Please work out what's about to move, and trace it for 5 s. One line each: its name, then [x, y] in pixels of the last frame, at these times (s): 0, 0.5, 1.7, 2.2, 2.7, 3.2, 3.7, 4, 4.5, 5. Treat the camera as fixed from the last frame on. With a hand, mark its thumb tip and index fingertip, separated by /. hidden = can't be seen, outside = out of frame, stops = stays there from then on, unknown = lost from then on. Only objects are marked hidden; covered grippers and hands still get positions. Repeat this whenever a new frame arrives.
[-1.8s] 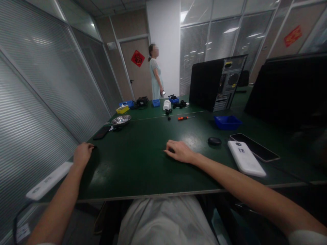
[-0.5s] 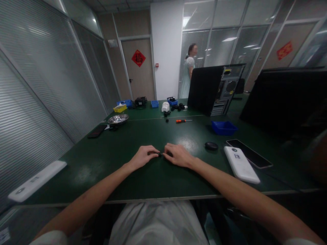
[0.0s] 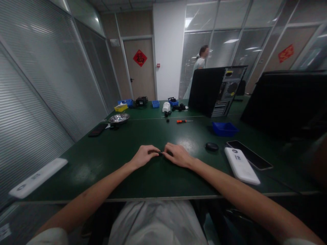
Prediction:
small black pen cap: [160, 153] [160, 154] [160, 152] [121, 142] [90, 143] [87, 145] [88, 145] [89, 143] [90, 143] [96, 142]
left hand: [159, 154]/[161, 153] [160, 156]/[162, 154] [162, 157]/[165, 152] [122, 142]/[124, 140] [90, 144]/[92, 143] [86, 144]/[88, 142] [86, 144]/[86, 144] [88, 143]/[87, 144] [89, 143]/[87, 143] [97, 142]/[95, 142]

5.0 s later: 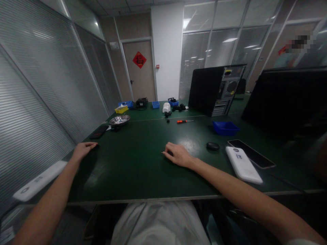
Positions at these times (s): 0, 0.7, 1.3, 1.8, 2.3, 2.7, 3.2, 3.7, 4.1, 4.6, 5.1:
small black pen cap: [98, 145] [161, 155] [161, 154] [162, 155] [160, 154] [161, 154] [125, 145] [93, 147] [91, 147] [92, 146] [131, 149]
left hand: [98, 144]/[97, 145] [160, 155]/[163, 154] [160, 156]/[162, 153] [161, 157]/[164, 155] [160, 152]/[161, 151] [161, 157]/[165, 153] [124, 145]/[127, 143] [92, 147]/[94, 145] [91, 146]/[91, 146] [92, 147]/[90, 148] [130, 149]/[130, 149]

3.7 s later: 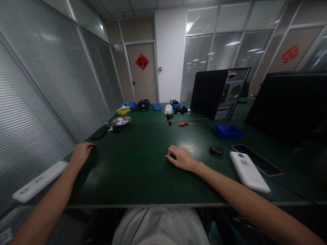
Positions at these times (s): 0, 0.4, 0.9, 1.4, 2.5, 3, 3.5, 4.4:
small black pen cap: [94, 147] [92, 147] [93, 146] [132, 151] [163, 158] [163, 156] [161, 154] hidden
left hand: [93, 147]/[95, 145] [92, 147]/[93, 146] [93, 147]/[91, 148] [132, 150]/[131, 150] [162, 159]/[163, 157] [161, 155]/[163, 155] [160, 156]/[164, 154] unknown

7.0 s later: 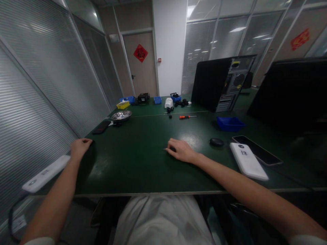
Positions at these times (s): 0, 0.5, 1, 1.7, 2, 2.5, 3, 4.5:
small black pen cap: [92, 141] [94, 140] [94, 142] [95, 142] [95, 142] [107, 139] [161, 147] [163, 151]

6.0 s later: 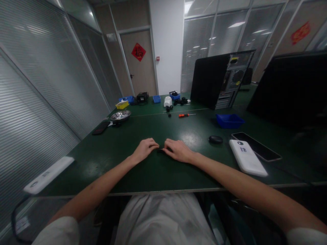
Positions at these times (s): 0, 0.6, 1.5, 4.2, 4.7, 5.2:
small black pen cap: [160, 150] [160, 149] [91, 141] [91, 142] [92, 142] [146, 146]
left hand: [159, 147]/[160, 148] [158, 151]/[161, 149] [91, 142]/[90, 141] [91, 142]/[90, 143] [91, 142]/[91, 142] [144, 145]/[144, 145]

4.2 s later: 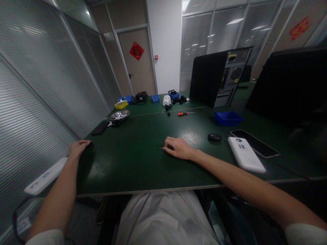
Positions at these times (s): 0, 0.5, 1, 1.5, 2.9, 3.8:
small black pen cap: [91, 142] [92, 142] [145, 145] [162, 146] [162, 148] [159, 147]
left hand: [90, 142]/[89, 143] [91, 143]/[90, 143] [144, 144]/[144, 144] [161, 147]/[163, 148] [161, 150]/[164, 149] [160, 144]/[162, 145]

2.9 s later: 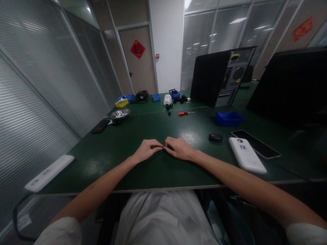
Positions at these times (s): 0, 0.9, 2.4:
small black pen cap: [163, 147] [160, 146] [95, 139]
left hand: [162, 149]/[165, 148] [161, 143]/[162, 144] [94, 140]/[95, 139]
right hand: [166, 149]/[167, 148] [165, 148]/[167, 147] [163, 241]/[170, 232]

